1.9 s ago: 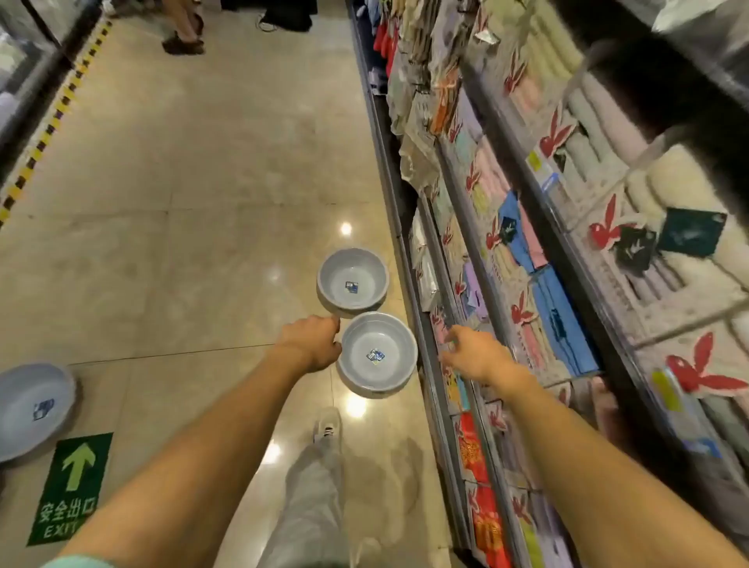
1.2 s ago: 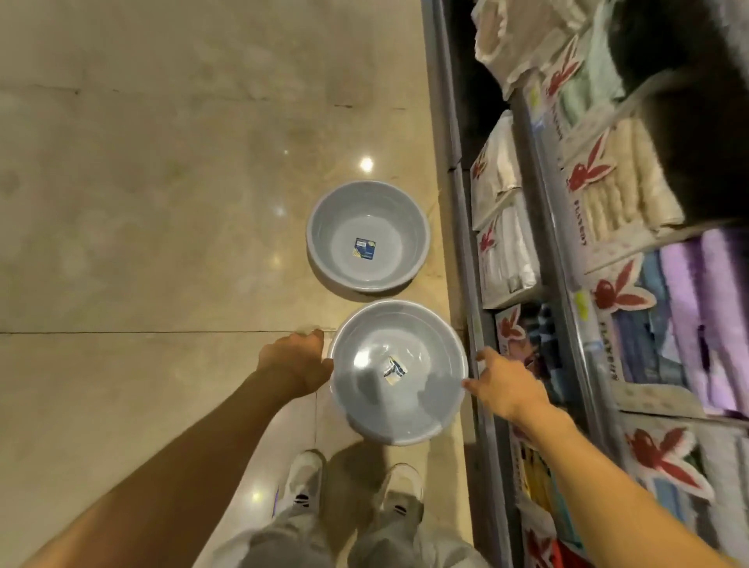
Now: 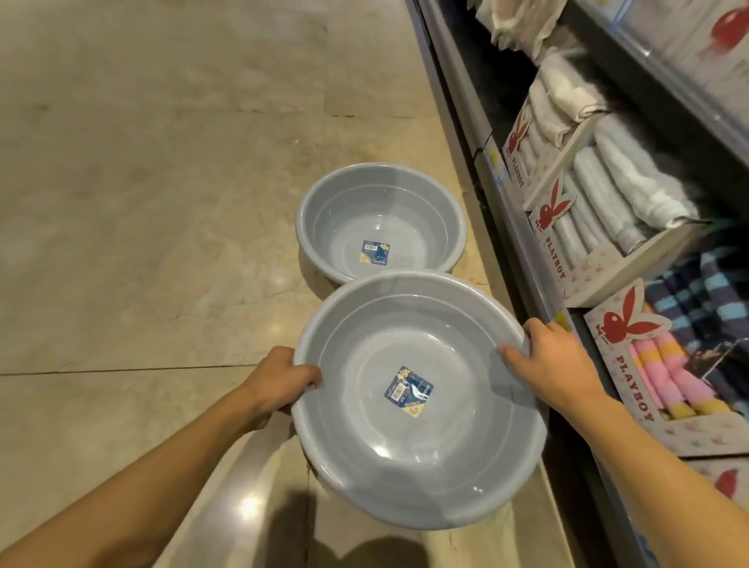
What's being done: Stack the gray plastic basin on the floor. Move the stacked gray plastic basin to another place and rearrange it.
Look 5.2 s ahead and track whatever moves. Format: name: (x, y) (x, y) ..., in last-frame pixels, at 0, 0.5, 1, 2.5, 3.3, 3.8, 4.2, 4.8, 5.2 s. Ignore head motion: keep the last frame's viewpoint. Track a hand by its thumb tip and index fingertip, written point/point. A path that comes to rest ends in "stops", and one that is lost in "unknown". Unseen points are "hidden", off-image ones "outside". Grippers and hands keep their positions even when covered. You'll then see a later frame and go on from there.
gray plastic basin: (419, 398) (405, 231) (390, 175) (377, 225) hidden hidden hidden hidden hidden
left hand: (317, 382)/(321, 376) (300, 243)/(297, 238) (310, 201)/(301, 199) (318, 255)/(316, 253) unknown
right hand: (501, 345)/(521, 345) (500, 256)/(500, 248) (465, 202)/(469, 204) (431, 261)/(434, 248) unknown

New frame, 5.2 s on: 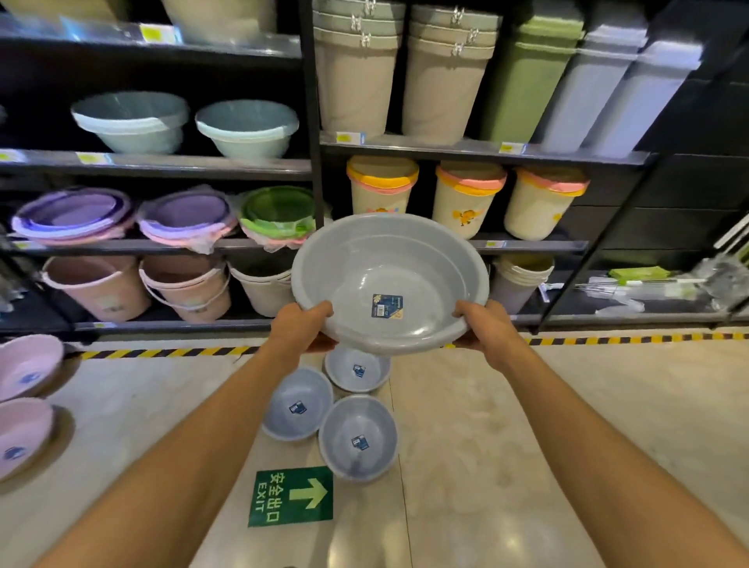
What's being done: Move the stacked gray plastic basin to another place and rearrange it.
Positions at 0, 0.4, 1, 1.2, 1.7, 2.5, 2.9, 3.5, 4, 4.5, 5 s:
gray plastic basin: (390, 282) (372, 249) (366, 330) (368, 368) (361, 434) (361, 438) (365, 439) (355, 400) (310, 387) (295, 397) (297, 403)
left hand: (332, 311)/(324, 312) (323, 271)/(317, 275) (324, 349)/(319, 351) (327, 387)/(323, 393) (328, 442)/(322, 451) (330, 450)/(329, 452) (336, 450)/(337, 449) (319, 414)/(319, 410) (279, 410)/(276, 405) (267, 422)/(266, 420) (268, 426)/(258, 433)
right hand: (454, 312)/(455, 304) (424, 276)/(428, 268) (410, 349)/(410, 336) (406, 385)/(405, 372) (392, 446)/(398, 431) (388, 451)/(395, 440) (395, 454)/(393, 439) (385, 414)/(384, 400) (343, 388)/(344, 375) (324, 393)/(328, 384) (326, 400)/(333, 394)

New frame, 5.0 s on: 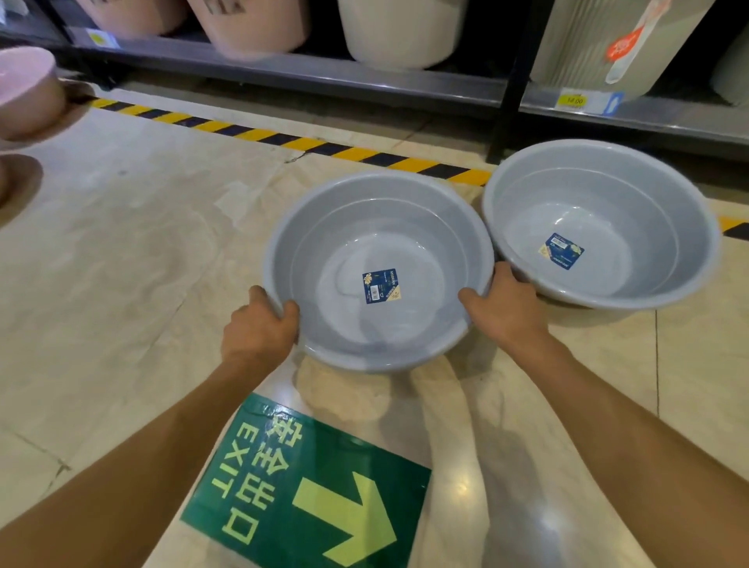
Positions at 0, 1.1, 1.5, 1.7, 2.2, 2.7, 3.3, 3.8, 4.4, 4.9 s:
gray plastic basin: (378, 271) (378, 270) (366, 210) (424, 117) (671, 142) (611, 213) (596, 219) (593, 221) outside hidden
left hand: (289, 299)/(266, 307) (316, 331)/(311, 311) (295, 276)/(290, 255) (332, 195)/(333, 172) (557, 174)/(543, 155) (518, 216)/(488, 231) (513, 238)/(498, 235) (519, 258)/(506, 230) outside unknown
right hand: (462, 289)/(484, 282) (452, 308)/(467, 285) (463, 251)/(478, 233) (537, 178)/(554, 157) outside (699, 262)/(706, 251) (671, 278)/(685, 274) (644, 288)/(652, 271) outside unknown

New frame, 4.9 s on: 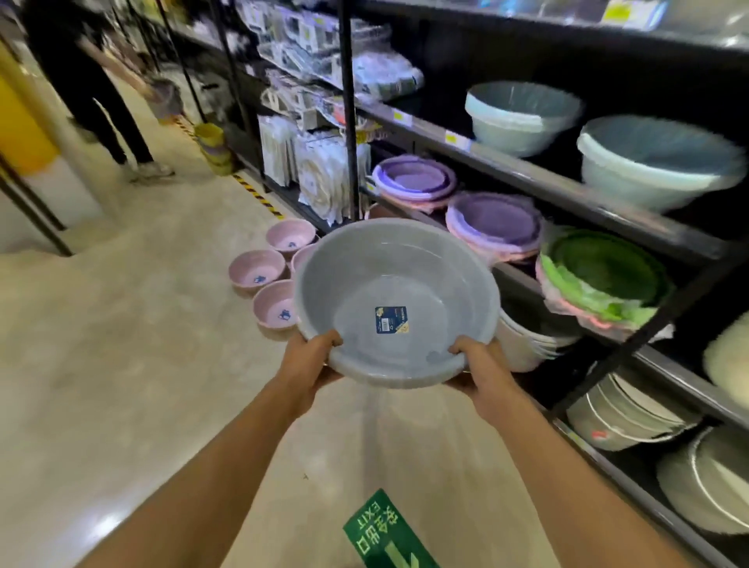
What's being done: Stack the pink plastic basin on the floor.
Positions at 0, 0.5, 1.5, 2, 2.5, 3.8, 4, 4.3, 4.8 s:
gray plastic basin: (396, 301) (338, 269) (316, 226) (308, 256) (340, 302) (351, 324) stops
left hand: (340, 345)/(332, 323) (282, 302)/(278, 290) (277, 226)/(273, 230) (261, 238)/(258, 242) (306, 294)/(302, 293) (293, 310)/(291, 316) (266, 312)/(263, 318) (259, 316)/(251, 325) (267, 324)/(266, 324)
right hand: (449, 351)/(461, 330) (386, 298)/(399, 281) (356, 220)/(353, 206) (343, 233)/(338, 231) (364, 286)/(359, 283) (344, 289)/(344, 283) (313, 290)/(314, 286) (303, 294)/(309, 293) (310, 304)/(316, 296)

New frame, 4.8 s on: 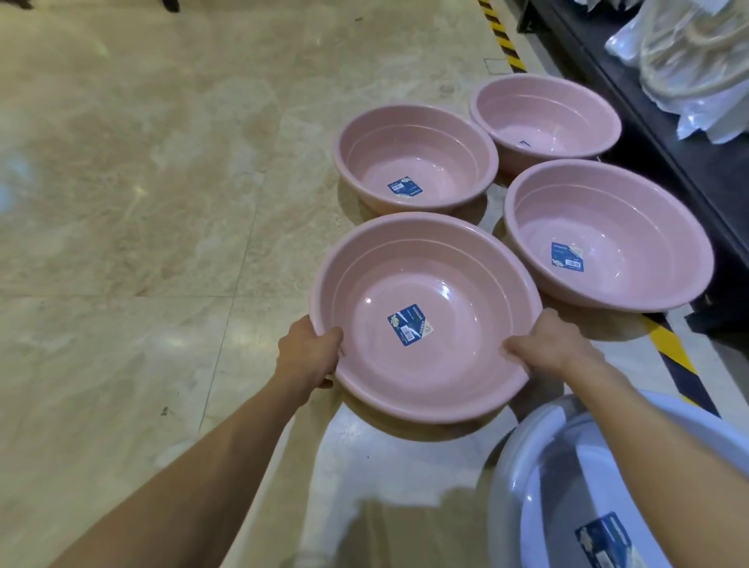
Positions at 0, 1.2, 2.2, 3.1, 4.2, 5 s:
pink plastic basin: (426, 316) hidden hidden (432, 82) (408, 139) (475, 27)

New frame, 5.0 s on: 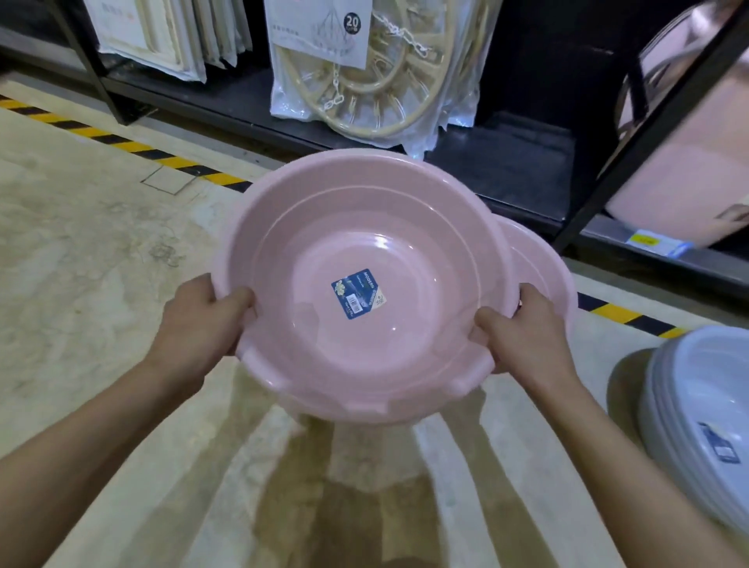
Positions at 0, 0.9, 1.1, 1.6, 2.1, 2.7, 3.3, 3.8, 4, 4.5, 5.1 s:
pink plastic basin: (365, 283) (517, 255) (500, 269) (491, 268) (487, 267) (418, 252) stops
pink plastic basin: (321, 219) (321, 219) (321, 219) (321, 219) (321, 219) (305, 228) (278, 265) (276, 271) (277, 249) (449, 186) (510, 265)
left hand: (250, 301)/(251, 305) (422, 247)/(415, 260) (418, 266)/(402, 288) (413, 269)/(397, 285) (400, 259)/(389, 296) (262, 251)/(262, 285) (196, 295)/(198, 299) (190, 301)/(192, 299) (185, 278)/(190, 274) (349, 189)/(354, 191) (436, 243)/(431, 260)
right hand: (480, 314)/(485, 302) (583, 300)/(588, 293) (568, 309)/(568, 307) (563, 310)/(559, 311) (555, 287)/(578, 282) (364, 233)/(376, 233) (336, 248)/(359, 253) (340, 267)/(345, 262) (346, 251)/(349, 245) (534, 213)/(537, 211) (591, 293)/(593, 305)

